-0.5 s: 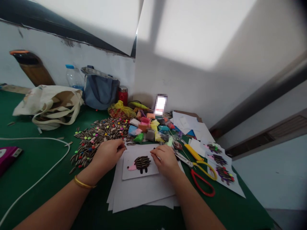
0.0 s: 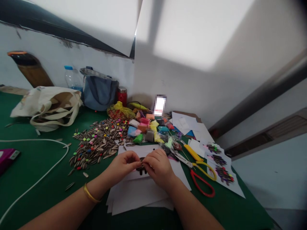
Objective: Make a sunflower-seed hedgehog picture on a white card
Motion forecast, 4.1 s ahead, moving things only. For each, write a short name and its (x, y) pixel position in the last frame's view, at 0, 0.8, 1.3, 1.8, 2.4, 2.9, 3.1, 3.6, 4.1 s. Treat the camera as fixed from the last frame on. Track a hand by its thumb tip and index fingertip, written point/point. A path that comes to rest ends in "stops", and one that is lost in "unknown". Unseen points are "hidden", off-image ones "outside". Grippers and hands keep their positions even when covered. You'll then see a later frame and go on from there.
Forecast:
striped sunflower seed: (142, 162) (150, 161) (147, 163) (147, 163) (148, 163) (148, 162) (148, 162) hidden hidden
left hand: (142, 163)/(139, 163) (141, 169)/(141, 161) (137, 178)/(142, 157) (137, 178)/(143, 157) (137, 178)/(142, 157) (137, 179)/(142, 156) (137, 178)/(142, 155) (136, 178)/(142, 154) (143, 166)/(140, 166)
right hand: (144, 163)/(143, 163) (154, 160)/(152, 162) (152, 166)/(150, 168) (151, 165)/(150, 167) (151, 164)/(152, 167) (151, 164)/(151, 167) (157, 154)/(156, 156) (156, 149)/(155, 150) (141, 163)/(141, 166)

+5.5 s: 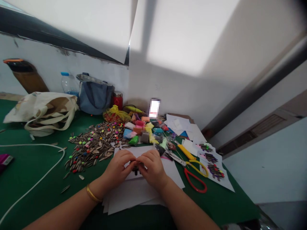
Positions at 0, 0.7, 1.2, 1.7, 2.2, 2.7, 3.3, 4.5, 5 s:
left hand: (136, 162)/(136, 163) (135, 163)/(136, 164) (134, 161)/(136, 162) (131, 156)/(132, 157) (126, 155)/(128, 154) (129, 158)/(133, 158) (128, 161)/(133, 161) (126, 164)/(131, 167) (126, 164)/(130, 167)
right hand: (138, 163)/(136, 161) (136, 164)/(136, 162) (158, 143)/(157, 143) (160, 145)/(159, 144) (155, 150)/(152, 148) (152, 151)/(149, 151) (143, 165)/(135, 158) stops

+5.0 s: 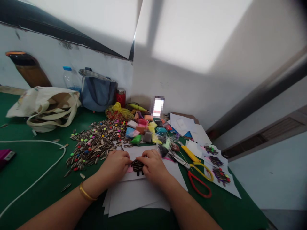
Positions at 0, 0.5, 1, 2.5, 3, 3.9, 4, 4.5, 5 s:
left hand: (127, 164)/(132, 167) (125, 153)/(128, 151) (127, 156)/(129, 155) (141, 168)/(138, 168) (138, 164)/(140, 163) (126, 157)/(129, 155) (127, 158)/(131, 155) (131, 160)/(136, 160) (131, 160)/(138, 158)
right hand: (145, 166)/(136, 158) (158, 154)/(152, 148) (154, 154)/(154, 155) (138, 168)/(139, 169) (143, 164)/(139, 165) (152, 154)/(149, 153) (152, 154)/(149, 153) (152, 155)/(147, 152) (154, 152)/(150, 149)

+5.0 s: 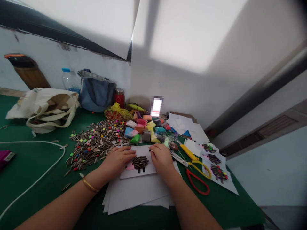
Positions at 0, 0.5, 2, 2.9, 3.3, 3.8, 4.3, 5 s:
red clay in a clear plastic packet: hidden hidden (145, 148) (146, 148) (142, 148) (142, 148) (143, 155) (145, 149)
left hand: (130, 159)/(137, 157) (128, 159)/(137, 157) (141, 147)/(142, 148) (141, 152)/(138, 155) (144, 158)/(141, 163) (142, 160)/(139, 164) (145, 161)/(140, 160) (146, 160)/(142, 163)
right hand: (153, 151)/(149, 148) (170, 139)/(169, 135) (148, 154)/(144, 142) (149, 156)/(148, 143) (138, 163)/(144, 164) (142, 163)/(143, 164) (138, 167)/(145, 169) (138, 167)/(146, 166)

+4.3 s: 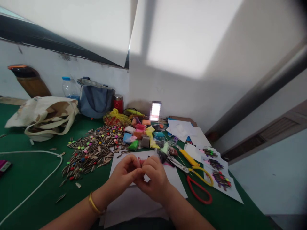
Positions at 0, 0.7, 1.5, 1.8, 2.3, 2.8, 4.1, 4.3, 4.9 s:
red clay in a clear plastic packet: (141, 162) (142, 157) (144, 158) (144, 158) (144, 156) (141, 157) (146, 162) (144, 164) (146, 166)
left hand: (143, 169)/(137, 168) (144, 168)/(140, 171) (143, 168)/(139, 175) (141, 169)/(140, 176) (142, 168)/(139, 174) (141, 164)/(137, 171) (138, 164)/(141, 160) stops
right hand: (135, 175)/(143, 178) (135, 176)/(143, 174) (144, 171)/(146, 177) (144, 170)/(147, 178) (143, 170)/(146, 176) (148, 163)/(150, 170) (145, 168)/(142, 161) (144, 166)/(141, 164) (152, 164)/(142, 167)

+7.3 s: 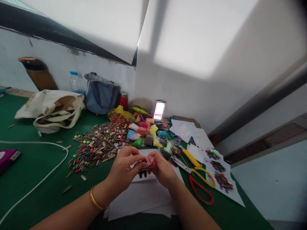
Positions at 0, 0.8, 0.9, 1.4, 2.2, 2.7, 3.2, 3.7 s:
left hand: (144, 162)/(146, 159) (143, 161)/(144, 163) (142, 162)/(145, 162) (143, 158)/(144, 159) (143, 154)/(137, 152) (147, 161)/(138, 154) (145, 160)/(140, 154) (143, 159)/(139, 152)
right hand: (156, 154)/(149, 160) (154, 155)/(148, 159) (155, 154)/(149, 159) (157, 154)/(150, 159) (150, 160)/(148, 157) (148, 163)/(145, 159) (148, 166)/(144, 161) (150, 162)/(146, 157)

